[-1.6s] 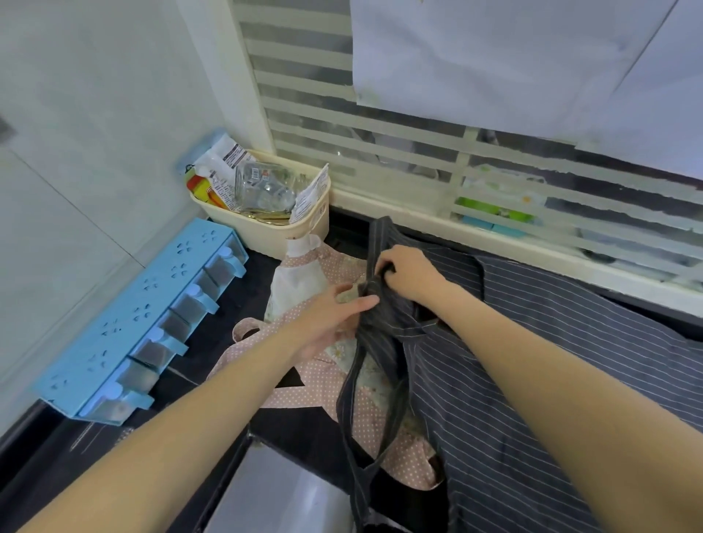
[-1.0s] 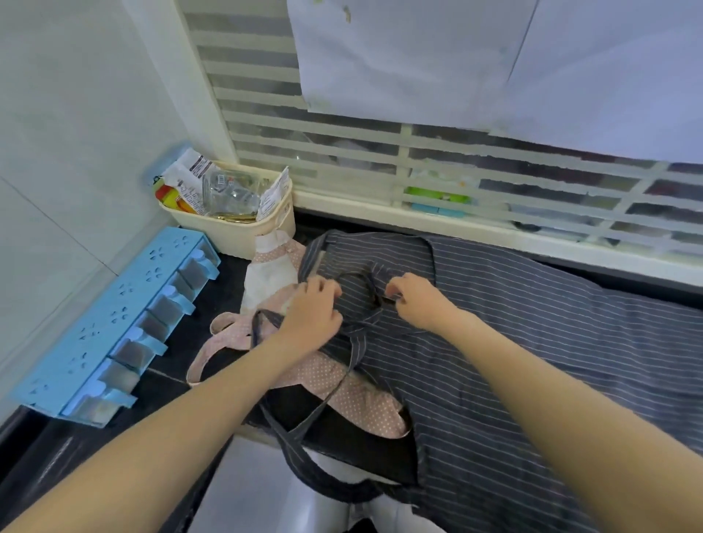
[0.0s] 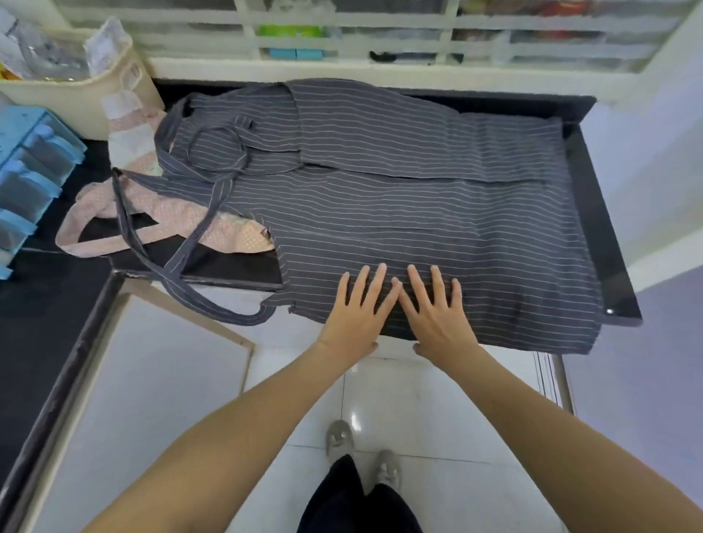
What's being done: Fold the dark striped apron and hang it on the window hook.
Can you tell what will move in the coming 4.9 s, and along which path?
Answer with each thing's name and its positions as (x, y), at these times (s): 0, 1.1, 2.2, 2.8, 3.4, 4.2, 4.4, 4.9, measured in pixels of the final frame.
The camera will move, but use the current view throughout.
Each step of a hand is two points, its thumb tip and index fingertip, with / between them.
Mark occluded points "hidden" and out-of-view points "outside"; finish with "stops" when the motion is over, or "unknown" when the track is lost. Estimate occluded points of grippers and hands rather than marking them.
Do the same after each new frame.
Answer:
dark striped apron: (401, 214) (381, 159) (382, 159) (370, 147) (357, 137) (314, 136) (320, 134) (316, 148)
left hand: (378, 341)/(391, 277) (319, 141)/(318, 140) (410, 178)/(429, 161) (265, 201)/(257, 196) (174, 164)/(180, 170) (66, 73)/(58, 79) (85, 43)/(99, 51) (183, 60)/(180, 67)
right hand: (408, 336)/(399, 274) (516, 152)/(505, 155) (451, 184)/(449, 178) (294, 188)/(268, 168) (262, 135)/(253, 134) (205, 89)/(233, 81) (204, 13)/(211, 28) (196, 63)/(208, 54)

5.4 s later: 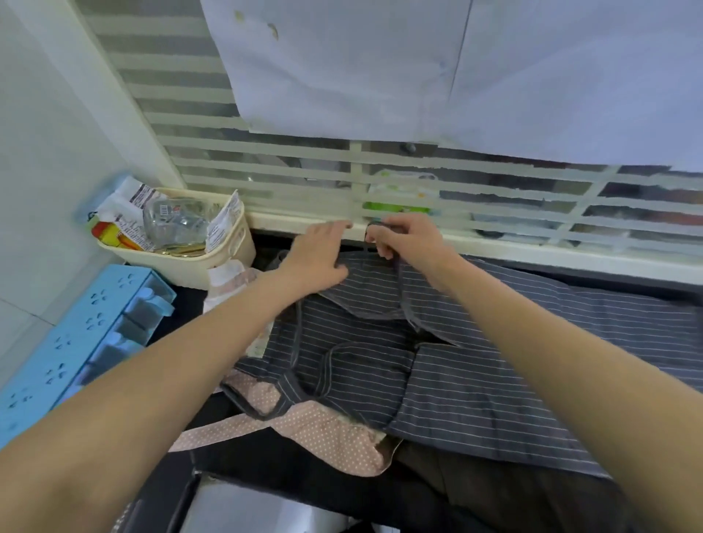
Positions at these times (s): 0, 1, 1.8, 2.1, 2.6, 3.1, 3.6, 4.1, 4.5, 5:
dark striped apron: (461, 363) (498, 364) (495, 336) (486, 348) (510, 372) (500, 362) (500, 364) (519, 409) (503, 413) (506, 416)
left hand: (343, 264)/(346, 223) (485, 357)/(481, 345) (524, 411)/(537, 362) (511, 458)/(534, 381) (507, 366)/(520, 328) (486, 279)/(484, 258) (472, 286)/(472, 270) (480, 394)/(484, 364) (456, 449)/(453, 424) (463, 458)/(463, 452)
right hand: (370, 226)/(369, 243) (612, 368)/(598, 346) (644, 379)/(626, 352) (630, 460)/(592, 365) (614, 358)/(593, 319) (592, 320)/(580, 289) (610, 292)/(599, 284) outside/(691, 387) outside/(674, 470) (698, 523)/outside

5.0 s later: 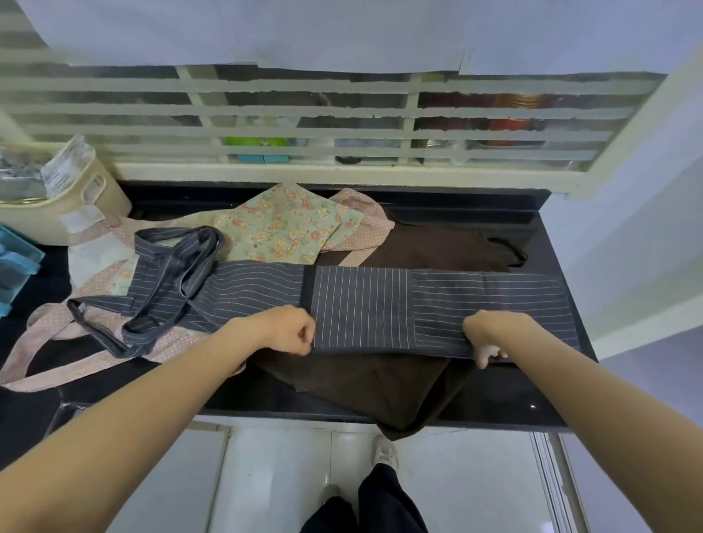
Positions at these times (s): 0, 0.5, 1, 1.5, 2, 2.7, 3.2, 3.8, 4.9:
dark striped apron: (343, 308) (369, 313) (353, 304) (312, 310) (251, 301) (271, 298) (251, 302) (264, 274) (311, 272)
left hand: (309, 348)/(308, 343) (350, 331)/(376, 271) (295, 257)/(295, 239) (133, 258)/(135, 251) (40, 223)/(32, 218) (61, 218)/(76, 215) (83, 245)/(62, 221) (14, 256)/(21, 257) (130, 219)/(128, 222)
right hand: (484, 360)/(489, 351) (437, 346)/(427, 272) (341, 270)/(334, 251) (275, 273)/(274, 269) (148, 253)/(167, 255) (180, 220)/(202, 236) (160, 263)/(155, 245) (123, 299)/(129, 277) (238, 339)/(264, 310)

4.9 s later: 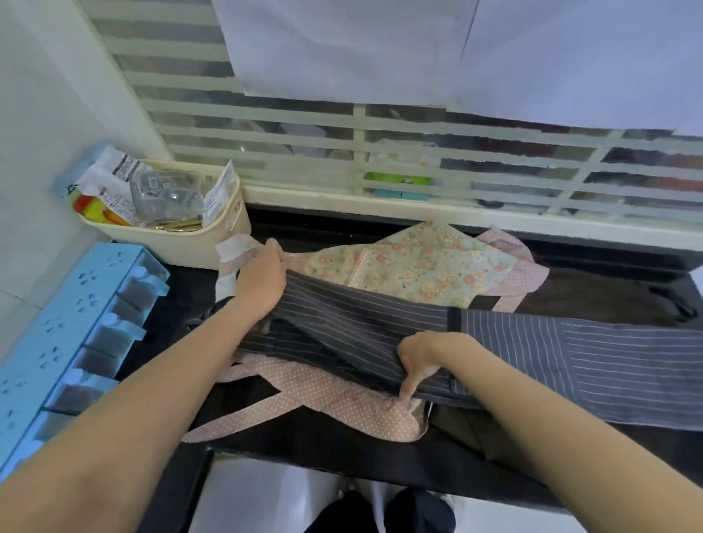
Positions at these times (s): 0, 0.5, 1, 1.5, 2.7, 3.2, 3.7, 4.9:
dark striped apron: (483, 335) (456, 336) (452, 351) (485, 355) (537, 357) (522, 360) (496, 358) (495, 360)
left hand: (284, 256)/(279, 259) (305, 341)/(312, 329) (396, 356)/(412, 325) (642, 407)/(626, 378) outside/(669, 376) (643, 391)/(638, 386) (621, 392)/(602, 377) (655, 408)/(581, 374)
right hand: (397, 400)/(406, 362) (402, 404)/(413, 387) (475, 350)/(463, 320) (678, 365)/(662, 352) (674, 329)/(650, 330) (648, 338)/(650, 343) (612, 325)/(614, 334) (591, 329)/(602, 329)

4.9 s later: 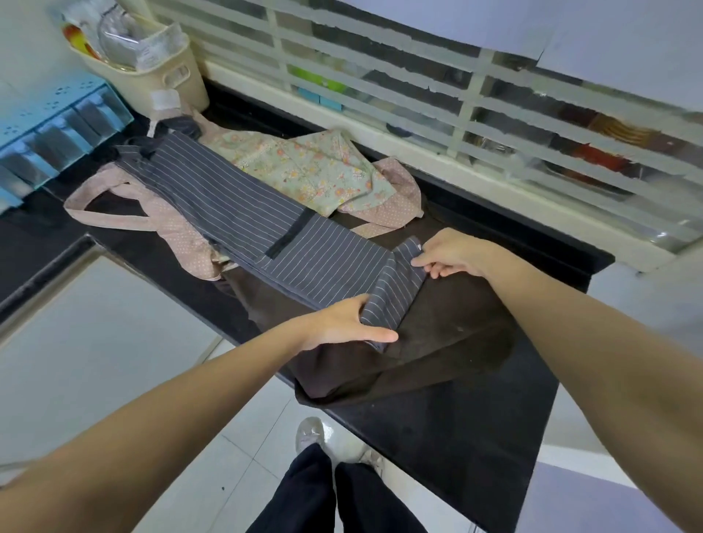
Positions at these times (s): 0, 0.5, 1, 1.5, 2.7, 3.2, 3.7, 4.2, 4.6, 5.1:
dark striped apron: (286, 242) (279, 237) (278, 236) (269, 231) (241, 217) (224, 205) (217, 203) (213, 199) (202, 190) (203, 191)
left hand: (396, 334)/(380, 300) (364, 310)/(344, 303) (347, 314)/(363, 297) (329, 334)/(344, 299) (296, 304)/(303, 262) (265, 262)/(267, 257) (242, 253)/(257, 231) (239, 268)/(242, 241) (218, 225)/(220, 224) (208, 223)/(185, 182)
right hand: (411, 267)/(419, 269) (394, 247)/(405, 252) (418, 261)/(376, 235) (392, 263)/(374, 258) (356, 246)/(318, 224) (292, 208)/(297, 200) (304, 213)/(268, 199) (292, 219)/(272, 197) (255, 190)/(268, 184) (247, 190)/(251, 169)

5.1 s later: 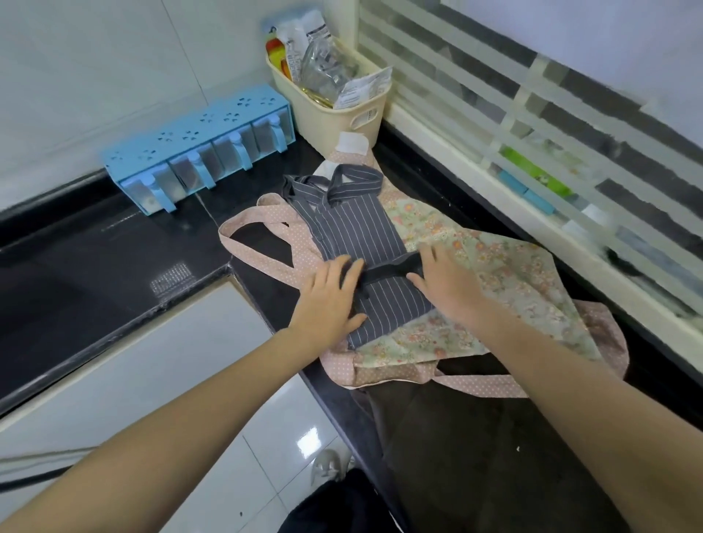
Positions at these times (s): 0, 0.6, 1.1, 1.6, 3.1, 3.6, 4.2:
dark striped apron: (368, 264) (364, 256) (352, 266) (341, 268) (449, 230) (515, 167) (477, 197)
left hand: (369, 309)/(358, 254) (369, 315)/(366, 278) (330, 265)/(329, 255) (329, 253)/(335, 233) (473, 77)/(440, 48) (427, 55)/(405, 104) (518, 69)/(511, 91)
right hand: (413, 273)/(422, 249) (406, 288)/(394, 269) (373, 259)/(385, 259) (344, 271)/(356, 233) (451, 237)/(466, 208) (530, 142)/(510, 177) (477, 175)/(486, 180)

